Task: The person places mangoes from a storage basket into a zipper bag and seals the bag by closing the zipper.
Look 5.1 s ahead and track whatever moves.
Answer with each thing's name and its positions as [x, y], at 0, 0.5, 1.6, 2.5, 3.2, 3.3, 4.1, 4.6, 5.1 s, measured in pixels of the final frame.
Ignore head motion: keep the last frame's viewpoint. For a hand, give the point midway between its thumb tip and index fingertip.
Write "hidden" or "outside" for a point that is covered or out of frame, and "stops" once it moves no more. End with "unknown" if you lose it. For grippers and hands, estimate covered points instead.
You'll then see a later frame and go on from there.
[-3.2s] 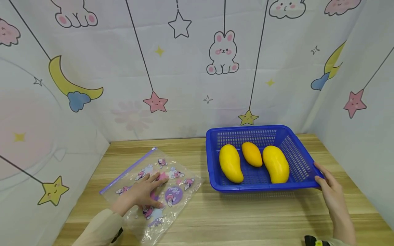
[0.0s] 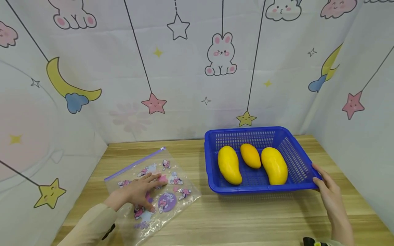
left hand: [158, 193] [161, 192] [160, 178] [160, 180] stops

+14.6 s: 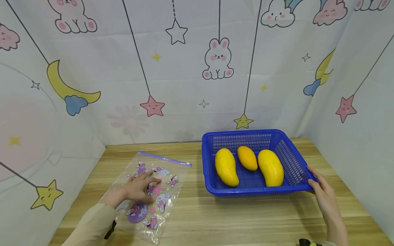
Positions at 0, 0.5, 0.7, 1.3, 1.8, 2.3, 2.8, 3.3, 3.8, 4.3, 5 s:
left hand: [155, 189] [157, 177] [156, 177] [156, 178] [157, 179] [156, 179] [156, 180] [156, 181] stops

